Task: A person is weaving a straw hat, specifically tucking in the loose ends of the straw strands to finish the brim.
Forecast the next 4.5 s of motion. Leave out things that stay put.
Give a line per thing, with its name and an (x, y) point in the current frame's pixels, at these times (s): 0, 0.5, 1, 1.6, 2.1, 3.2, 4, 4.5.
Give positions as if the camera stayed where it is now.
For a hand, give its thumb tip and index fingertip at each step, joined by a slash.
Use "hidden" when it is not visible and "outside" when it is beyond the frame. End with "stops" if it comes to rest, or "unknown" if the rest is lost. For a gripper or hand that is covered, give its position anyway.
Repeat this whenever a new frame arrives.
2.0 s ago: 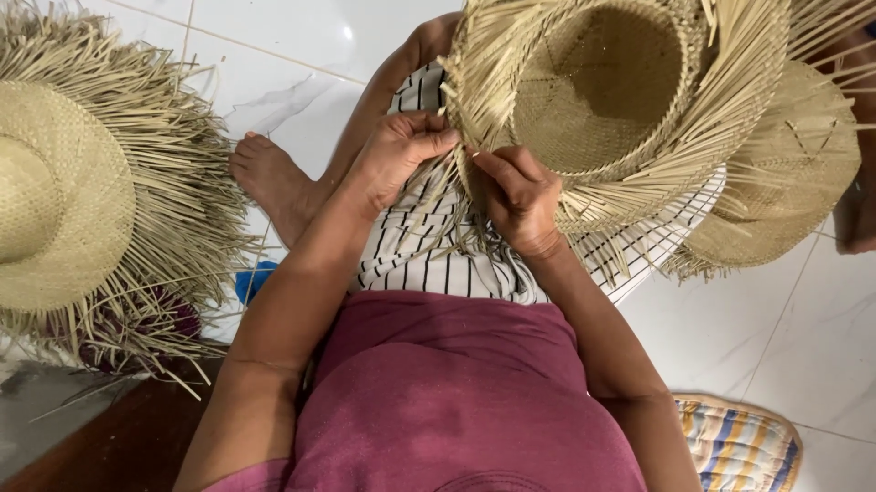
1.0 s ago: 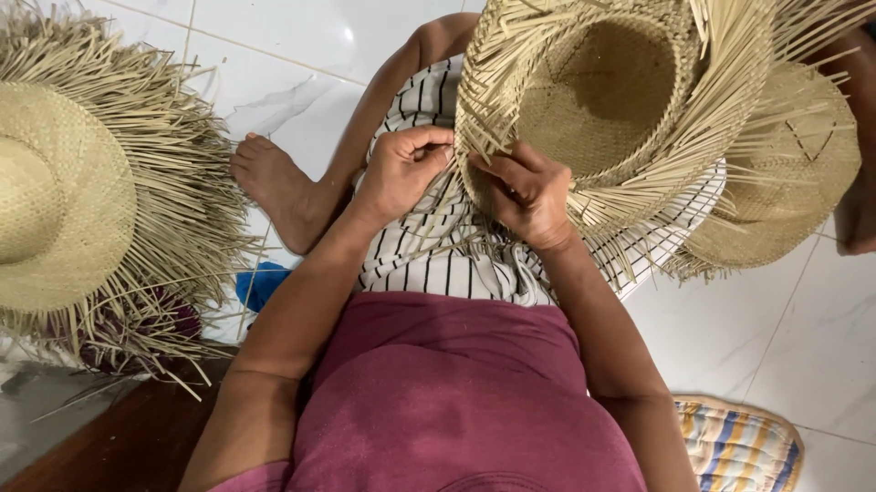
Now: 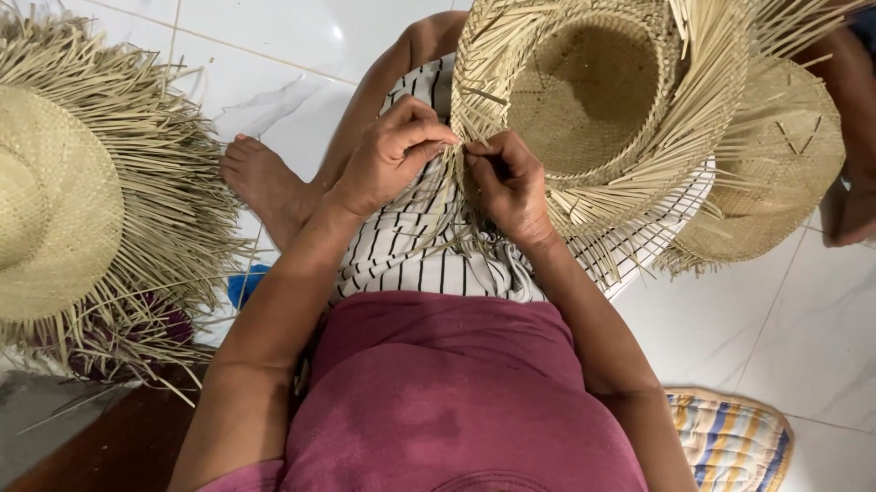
left hand: (444, 140)/(457, 136) (445, 146)/(442, 141) (451, 143)/(445, 134) (451, 145)/(448, 137) (458, 145)/(443, 116) (456, 121)/(458, 133) (454, 111)/(454, 115) (448, 106)/(448, 119)
right hand: (469, 158)/(472, 155) (470, 161)/(473, 157) (473, 161)/(476, 155) (472, 163)/(476, 157) (469, 161)/(473, 160) (475, 153)/(462, 128) (489, 177)/(473, 145) (490, 180)/(470, 147)

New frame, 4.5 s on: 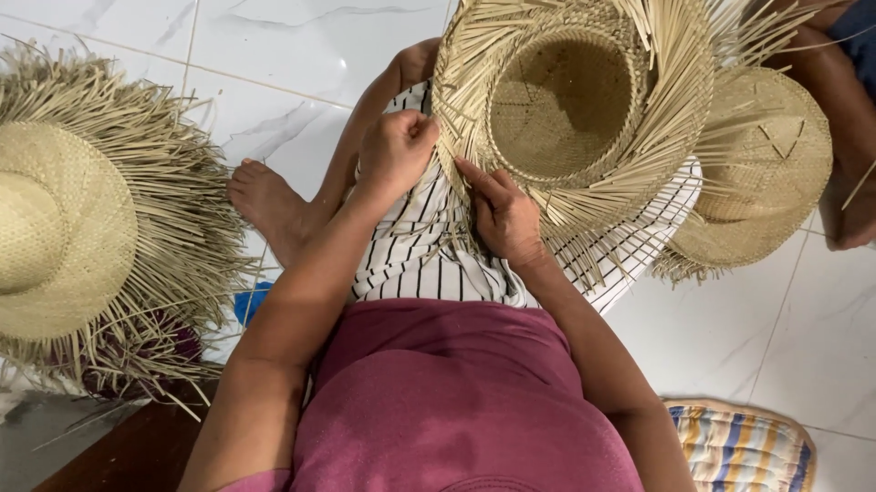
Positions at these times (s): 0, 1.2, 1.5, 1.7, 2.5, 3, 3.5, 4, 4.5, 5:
left hand: (435, 126)/(436, 137) (440, 138)/(437, 127) (443, 139)/(437, 129) (443, 141)/(437, 129) (423, 154)/(435, 139) (424, 155)/(438, 137) (401, 149)/(422, 138) (428, 165)/(427, 153) (425, 148)/(423, 145) (425, 145)/(424, 142)
right hand: (479, 194)/(458, 162) (466, 169)/(452, 155) (465, 167)/(453, 153) (465, 166)/(452, 153) (455, 166)/(446, 161) stops

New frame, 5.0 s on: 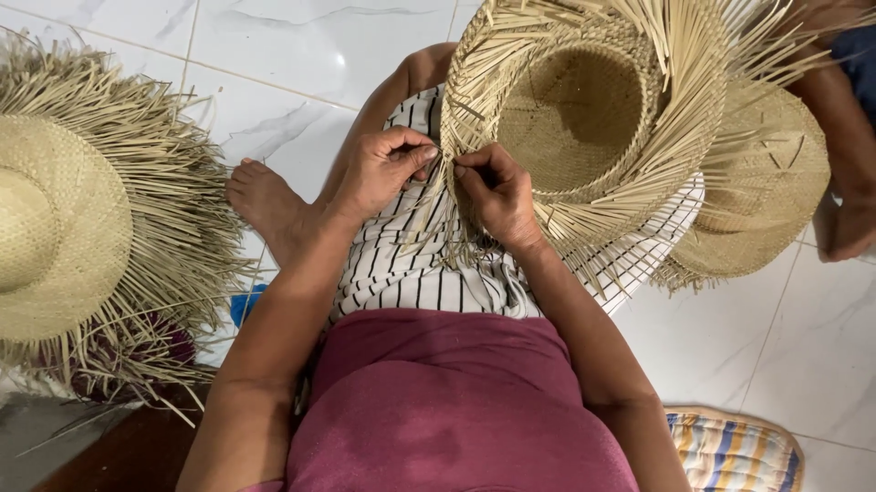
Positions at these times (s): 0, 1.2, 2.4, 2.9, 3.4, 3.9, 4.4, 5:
unfinished straw hat with loose strands: (571, 119) (570, 113) (565, 116) (573, 118) (573, 120) (577, 119) (578, 117) (585, 107)
left hand: (434, 151)/(432, 148) (435, 135)/(427, 110) (450, 138)/(448, 142) (435, 148)/(436, 151) (450, 145)/(441, 140) (457, 147)/(449, 139) (446, 129)/(447, 135) (460, 152)/(453, 143)
right hand: (459, 172)/(460, 163) (468, 165)/(465, 153) (484, 196)/(465, 167) (492, 207)/(473, 175) (494, 207)/(472, 176) (494, 188)/(479, 164) (484, 187)/(466, 165) (485, 196)/(471, 175)

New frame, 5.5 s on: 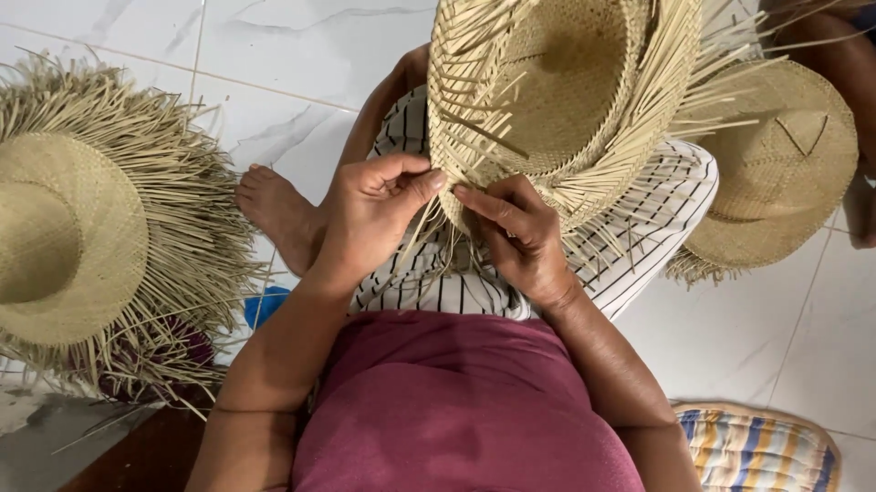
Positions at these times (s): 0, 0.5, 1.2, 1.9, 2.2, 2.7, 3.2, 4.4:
unfinished straw hat with loose strands: (558, 85) (550, 82) (545, 92) (545, 96) (554, 105) (565, 111) (577, 113) (597, 120)
left hand: (444, 176)/(441, 172) (451, 175)/(442, 170) (424, 182)/(442, 170) (430, 186)/(445, 153) (392, 221)/(403, 202) (445, 195)/(450, 194) (447, 182)/(443, 175) (441, 164)/(436, 136)
right hand: (483, 208)/(460, 188) (478, 203)/(462, 191) (470, 202)/(457, 189) (467, 198)/(460, 189) (473, 193)/(473, 190) (472, 202)/(468, 192) (474, 210)/(474, 198) (481, 203)/(469, 180)

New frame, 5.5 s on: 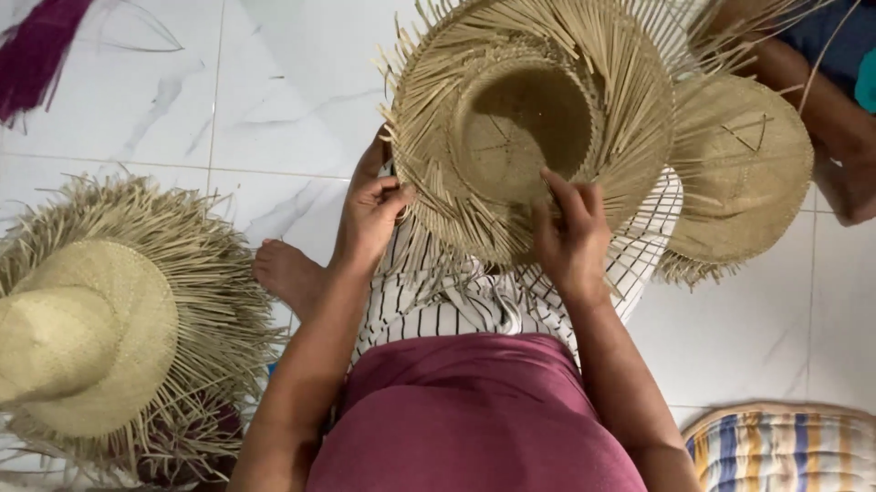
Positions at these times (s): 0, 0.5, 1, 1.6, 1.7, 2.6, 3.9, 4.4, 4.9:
unfinished straw hat with loose strands: (526, 133) (518, 132) (517, 130) (516, 138) (519, 140) (589, 226) (587, 216) (582, 201) (583, 211)
left hand: (408, 188)/(404, 173) (273, 151)/(286, 132) (303, 180)/(276, 132) (410, 189)/(388, 164) (422, 190)/(405, 174) (519, 286)/(538, 272) (521, 273)/(517, 255) (516, 278)/(520, 262) (502, 277)/(530, 264)
right hand: (536, 208)/(536, 182) (506, 195)/(514, 198) (506, 197)/(513, 196) (509, 210)/(507, 201) (514, 208)/(515, 201) (583, 315)/(581, 297) (540, 308)/(530, 292) (534, 301)/(530, 287) (536, 296)/(528, 283)

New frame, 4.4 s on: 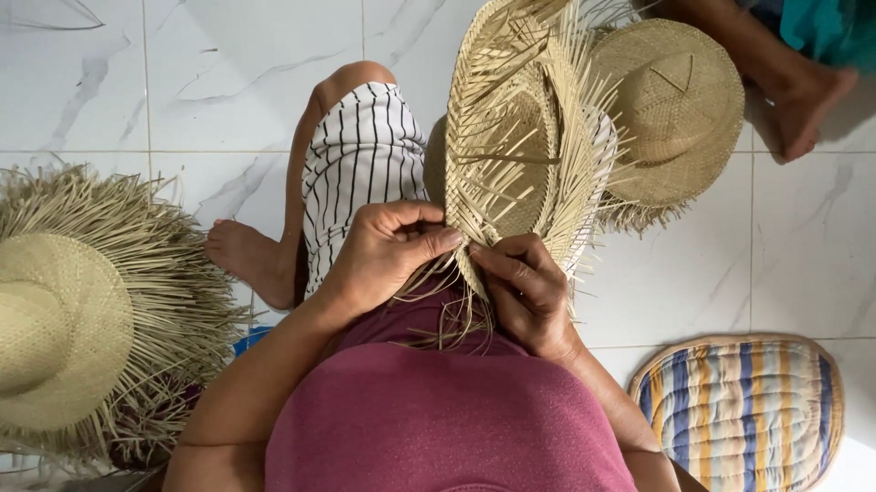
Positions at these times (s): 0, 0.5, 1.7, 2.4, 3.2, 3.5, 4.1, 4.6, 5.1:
unfinished straw hat with loose strands: (515, 157) (512, 166) (494, 138) stops
left hand: (453, 240)/(457, 225) (436, 239)/(461, 223) (373, 162)/(387, 152) (377, 202)/(379, 202) (378, 177)/(392, 178) (378, 188)/(387, 190) (346, 175)/(358, 174) (368, 183)/(377, 179) (378, 192)/(379, 183)
right hand: (484, 265)/(475, 251) (481, 259)/(468, 244) (424, 183)/(414, 166) (418, 197)/(406, 179) (412, 203)/(406, 189) stops

